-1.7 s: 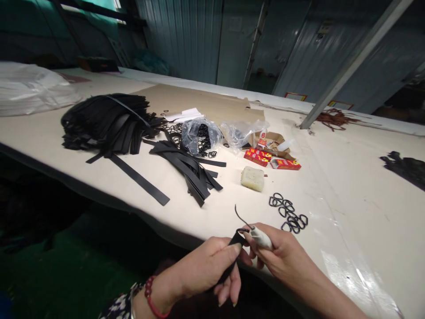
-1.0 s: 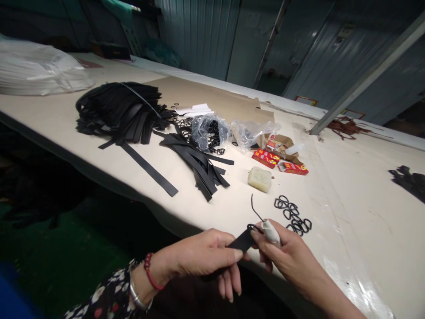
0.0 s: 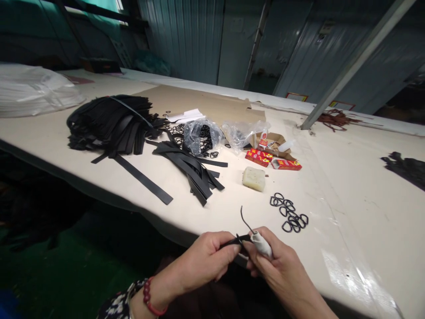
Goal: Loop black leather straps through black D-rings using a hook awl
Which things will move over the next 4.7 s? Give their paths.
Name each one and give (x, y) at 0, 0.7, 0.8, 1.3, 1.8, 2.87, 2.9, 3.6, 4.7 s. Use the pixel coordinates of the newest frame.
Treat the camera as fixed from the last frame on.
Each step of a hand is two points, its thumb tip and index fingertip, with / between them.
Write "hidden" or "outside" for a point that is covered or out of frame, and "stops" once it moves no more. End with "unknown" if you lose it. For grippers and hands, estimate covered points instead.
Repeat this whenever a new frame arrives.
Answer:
white-handled hook awl: (261, 244) (260, 281) (258, 286) (251, 288) (237, 305) (163, 305) (161, 303) (131, 264) (117, 294)
black leather strap: (234, 242) (227, 301) (225, 304) (217, 305) outside outside outside (105, 309) (86, 313)
black D-ring: (238, 240) hidden hidden hidden hidden hidden hidden outside hidden
left hand: (242, 249)/(242, 262) (229, 314)/outside (225, 316)/outside outside/(218, 294) outside outside outside outside (85, 305)/(103, 293)
right hand: (246, 240)/(246, 246) (243, 278)/(246, 296) (240, 280)/(242, 298) (234, 287)/(237, 299) (218, 302)/outside (150, 317)/outside (147, 316)/outside (116, 276)/(128, 285) (86, 316)/(101, 317)

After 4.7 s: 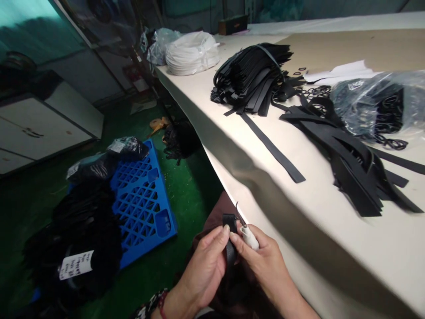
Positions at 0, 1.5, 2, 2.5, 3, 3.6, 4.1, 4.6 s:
white-handled hook awl: (249, 237) (249, 266) (266, 259) (263, 255) (261, 276) outside outside (275, 303)
black leather strap: (230, 232) (226, 236) (244, 245) (244, 247) (246, 245) (256, 252) (258, 254) (250, 247)
left hand: (232, 227)/(243, 228) (228, 249)/(236, 238) (252, 262)/(255, 253) (249, 262)/(256, 265) (248, 260)/(254, 270) (258, 268)/(268, 258) (259, 275)/(272, 265) (251, 266)/(262, 273)
right hand: (231, 234)/(234, 242) (236, 259)/(229, 248) (247, 252)/(248, 267) (246, 251)/(247, 265) (256, 269)/(247, 272) (267, 277)/(258, 281) (267, 283)/(256, 286) (266, 279)/(254, 273)

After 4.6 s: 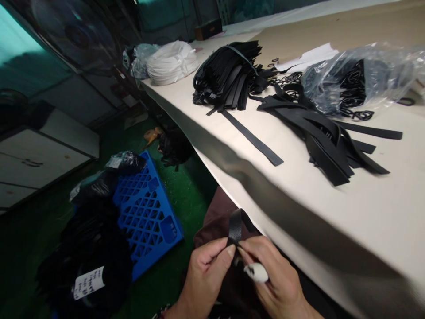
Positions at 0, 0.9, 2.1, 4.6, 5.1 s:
white-handled hook awl: (257, 273) (252, 231) (237, 222) hidden hidden
black leather strap: (234, 229) (231, 235) (217, 224) hidden hidden
left hand: (236, 245)/(248, 251) (232, 239)/(245, 252) (217, 228)/(231, 247) unknown
right hand: (249, 254)/(238, 251) (235, 230)/(239, 249) (216, 223)/(225, 237) unknown

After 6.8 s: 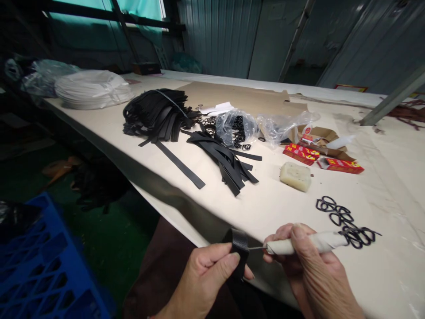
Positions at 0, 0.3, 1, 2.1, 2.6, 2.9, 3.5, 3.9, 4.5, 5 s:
white-handled hook awl: (302, 245) (278, 247) hidden (224, 274) (218, 302) (226, 263) (221, 265) (216, 272) (221, 265) (223, 266)
black leather strap: (239, 249) (221, 245) (200, 254) (201, 279) (199, 283) (202, 272) (198, 272) (197, 273) (200, 278) (201, 266)
left hand: (239, 253)/(254, 276) (222, 240)/(232, 267) (199, 252)/(210, 276) (197, 279)/(202, 309) (193, 270)/(201, 295) (191, 280)/(201, 269) (196, 279)/(206, 281) (194, 275)/(202, 292) (196, 282)/(208, 273) (198, 272)/(210, 262)
right hand: (290, 225)/(278, 241) (266, 231)/(257, 247) unknown

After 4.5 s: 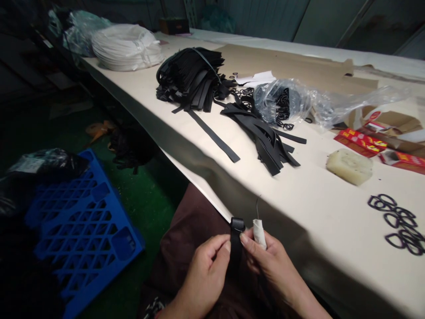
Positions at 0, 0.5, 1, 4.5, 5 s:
white-handled hook awl: (259, 234) (264, 235) (284, 239) hidden (314, 259)
black leather strap: (236, 239) (238, 228) (246, 224) hidden outside
black leather strap: hidden hidden hidden (251, 209) (210, 185)
left hand: (234, 242)/(243, 238) (237, 235)/(248, 229) (256, 241)/(259, 220) (252, 185)/(247, 169) (223, 168)/(228, 173)
right hand: (241, 234)/(245, 244) (244, 233)/(249, 244) (264, 235)/(257, 247) unknown

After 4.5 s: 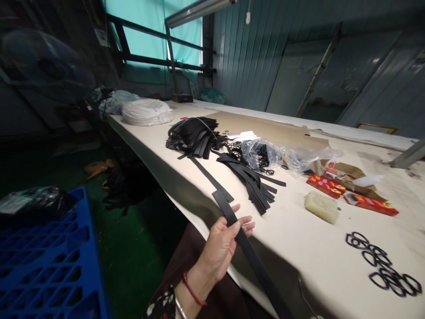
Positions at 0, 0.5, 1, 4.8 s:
white-handled hook awl: hidden (304, 296) (358, 241) hidden
black leather strap: (244, 244) (212, 221) hidden hidden
left hand: (243, 221)/(240, 208) (222, 207)/(225, 212) unknown

